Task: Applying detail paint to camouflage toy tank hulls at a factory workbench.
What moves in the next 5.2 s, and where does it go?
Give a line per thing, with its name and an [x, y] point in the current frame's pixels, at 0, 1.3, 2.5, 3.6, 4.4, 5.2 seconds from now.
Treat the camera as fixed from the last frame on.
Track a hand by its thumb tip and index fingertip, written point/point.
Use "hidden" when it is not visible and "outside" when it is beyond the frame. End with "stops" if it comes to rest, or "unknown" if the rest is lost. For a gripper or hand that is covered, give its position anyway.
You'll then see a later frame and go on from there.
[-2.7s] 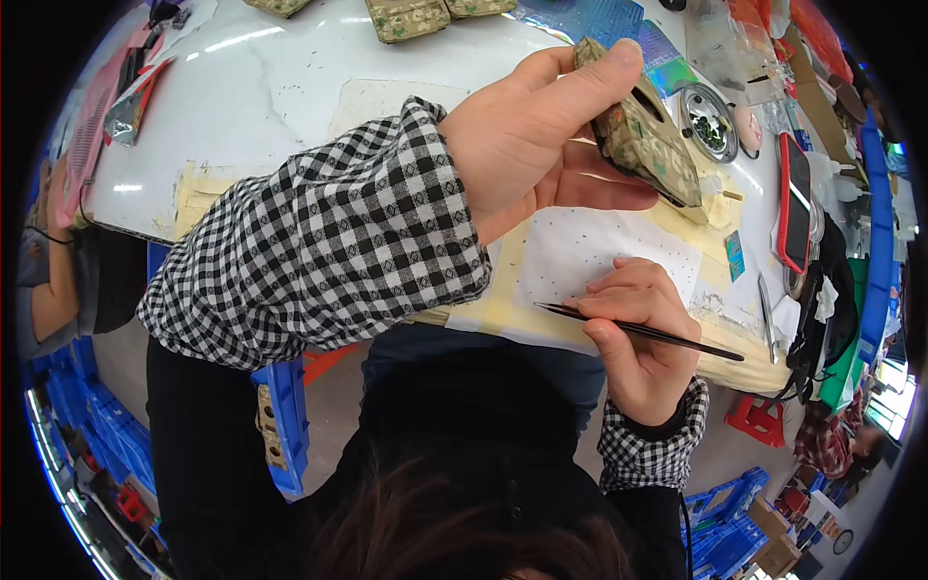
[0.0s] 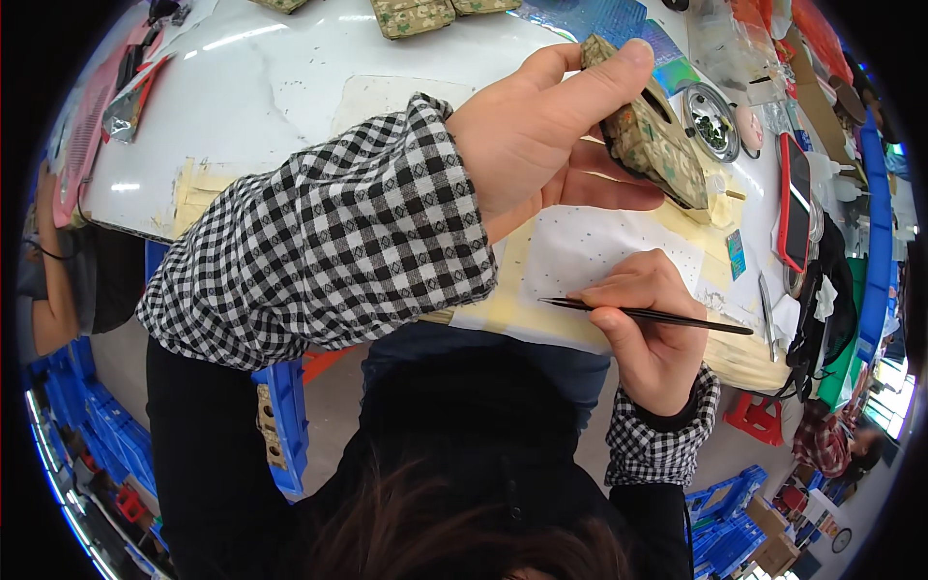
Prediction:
black tweezers: [648, 315] [648, 315] [801, 281] [778, 262] stops
left hand: [657, 43]/[618, 93] [649, 53]/[632, 90] [660, 84]/[610, 84] [659, 87]/[598, 79] [657, 84]/[600, 80] unknown
right hand: [584, 313]/[593, 295] [581, 315]/[594, 296] [768, 246]/[766, 231] [729, 220]/[737, 205] stops

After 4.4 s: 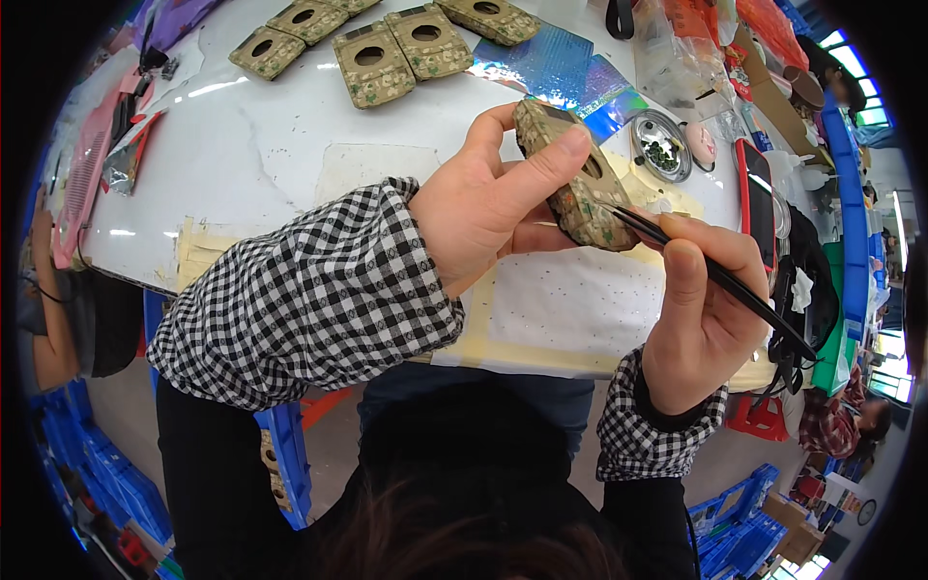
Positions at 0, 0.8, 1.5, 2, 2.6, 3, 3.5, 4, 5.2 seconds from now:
camouflage toy tank hull: [580, 177] [579, 177] [579, 176] [579, 176] [583, 176] [579, 177] [588, 195] [595, 203] [583, 195]
black tweezers: [716, 274] [717, 274] [715, 273] [733, 281] [753, 291] [727, 292] [763, 320] [730, 270] [732, 304]
thin needle applicator with yellowish handle: [680, 214] [680, 214] [680, 214] [680, 214] [680, 214] [680, 214] [740, 235] [679, 219] [679, 214]

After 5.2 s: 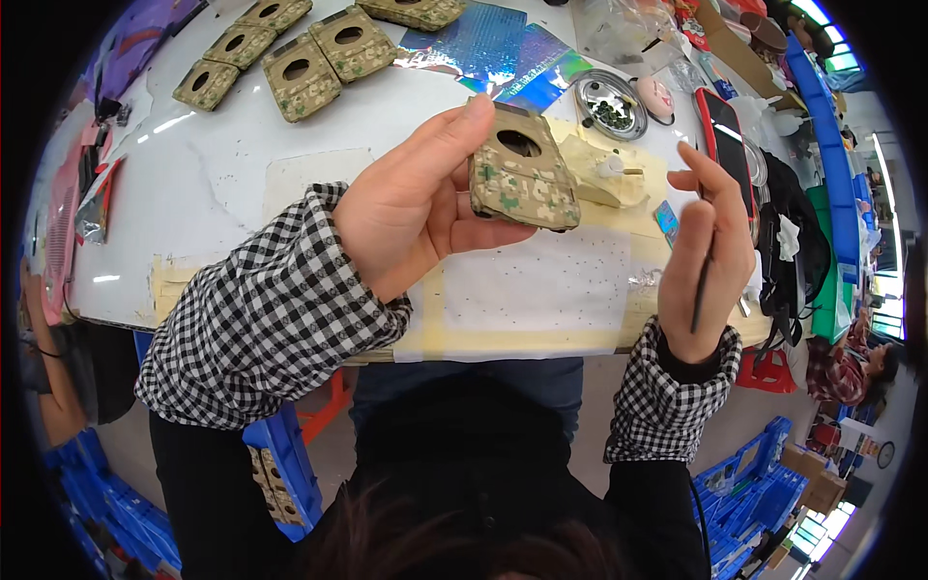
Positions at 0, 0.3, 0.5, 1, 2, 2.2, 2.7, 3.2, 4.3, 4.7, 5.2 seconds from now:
black tweezers: [706, 261] [693, 310] [689, 312] [686, 311] [687, 308] [687, 309] [687, 310] [687, 310] [691, 312] stops
right hand: [680, 189]/[691, 164] [663, 293]/[678, 255] [661, 306]/[659, 288] [657, 306]/[656, 304] stops

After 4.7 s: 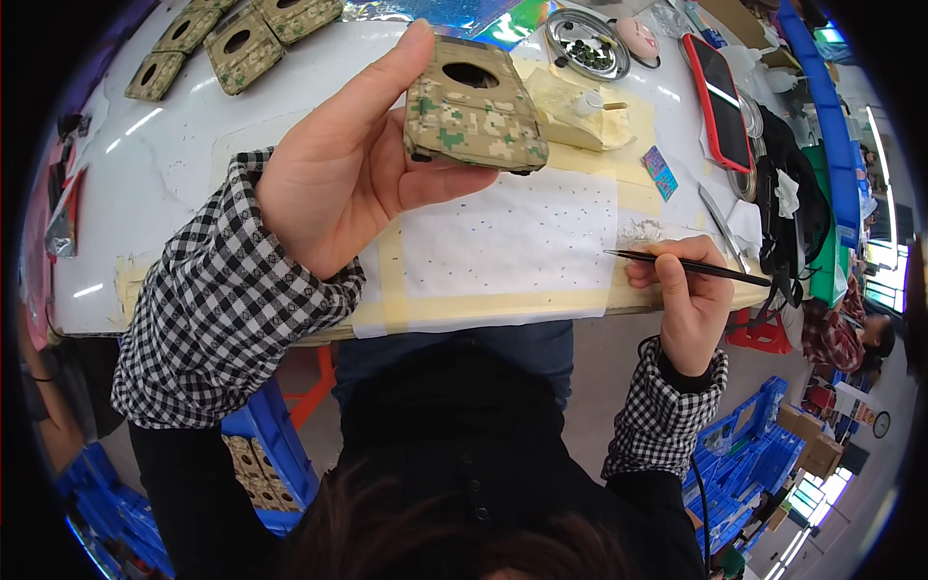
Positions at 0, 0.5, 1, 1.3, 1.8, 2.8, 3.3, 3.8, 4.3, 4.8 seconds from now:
camouflage toy tank hull: [474, 104] [476, 108] [478, 111] [485, 119] stops
black tweezers: [689, 265] [693, 266] [726, 245] [684, 183] [656, 181] [646, 179] [648, 189] [649, 190] [648, 190] [741, 187]
right hand: [661, 256]/[655, 251] [669, 255]/[662, 252] [724, 230]/[704, 221] [628, 172]/[630, 147] [576, 165]/[582, 148] [569, 170]/[576, 149] [565, 178]/[580, 157] [572, 182]/[588, 156] [565, 179]/[584, 153] [725, 157]/[711, 131]

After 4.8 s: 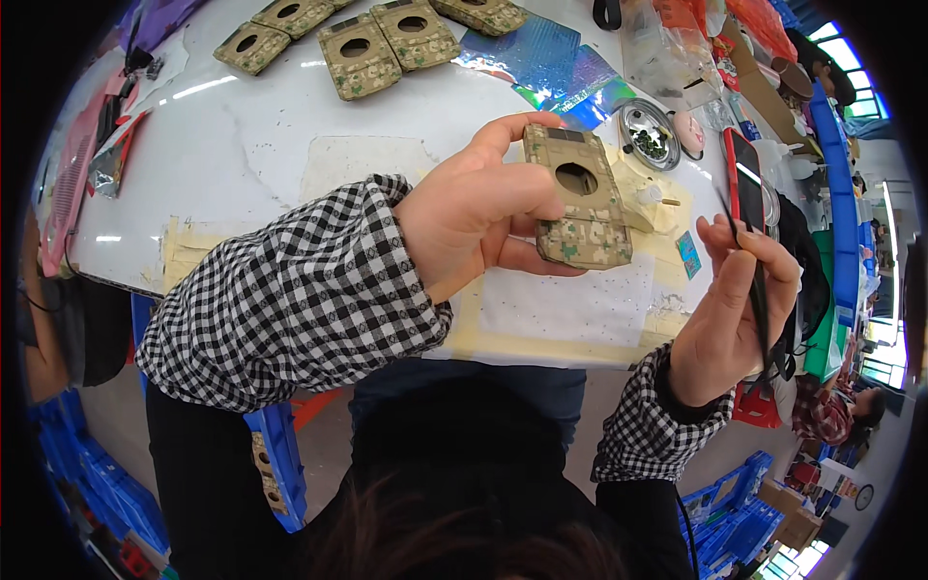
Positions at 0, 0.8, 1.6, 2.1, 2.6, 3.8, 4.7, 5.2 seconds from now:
camouflage toy tank hull: [577, 196] hidden [572, 198] [573, 198] [562, 184] [561, 178] stops
black tweezers: [753, 275] [737, 292] [703, 265] [724, 267] [699, 245] [656, 314] [655, 314] [622, 369]
thin needle applicator with yellowish handle: [670, 202] [716, 213] [651, 220] [681, 219] [671, 195] [664, 201] stops
right hand: [745, 253]/[737, 230] [716, 220]/[724, 214] [668, 215]/[663, 208] [701, 213]/[688, 206] [683, 194]/[694, 189] [629, 286]/[628, 273] [628, 286]/[627, 273] [588, 351]/[601, 316]

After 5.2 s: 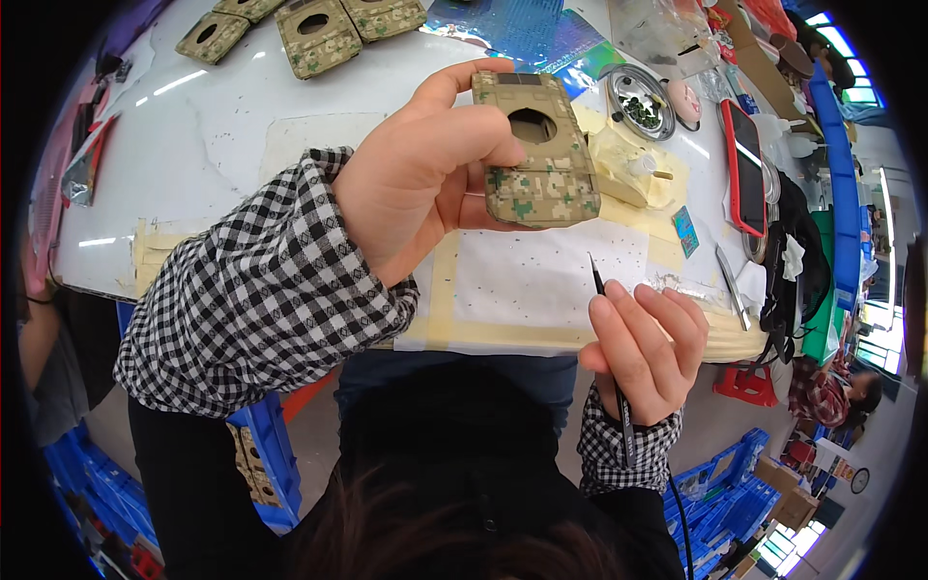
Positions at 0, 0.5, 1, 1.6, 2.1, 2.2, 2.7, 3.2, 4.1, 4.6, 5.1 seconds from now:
camouflage toy tank hull: [536, 148] [534, 166] [545, 180] [545, 181] [545, 181] [543, 181] [546, 185] [546, 183] [545, 184] [543, 160] [528, 135]
black tweezers: [613, 362] [659, 365] [720, 264] [709, 259] [707, 257] [705, 256] [705, 263] [704, 265] [699, 261] [740, 240] [762, 266]
left hand: [509, 132]/[516, 77] [523, 168]/[525, 88] [534, 190]/[540, 105] [544, 201]/[540, 107] [546, 205]/[537, 105] [547, 205]/[537, 105] [539, 212]/[538, 109] [537, 191]/[548, 107] [538, 189]/[544, 110] [535, 158]/[538, 99] [518, 131]/[521, 85]
right hand: [575, 343]/[589, 303] [634, 398]/[631, 325] [666, 243]/[633, 223] [644, 245]/[619, 220] [666, 245]/[619, 222] [665, 244]/[618, 221] [647, 252]/[625, 220] [650, 253]/[625, 217] [639, 249]/[620, 214] [760, 250]/[692, 184] [794, 288]/[727, 203]

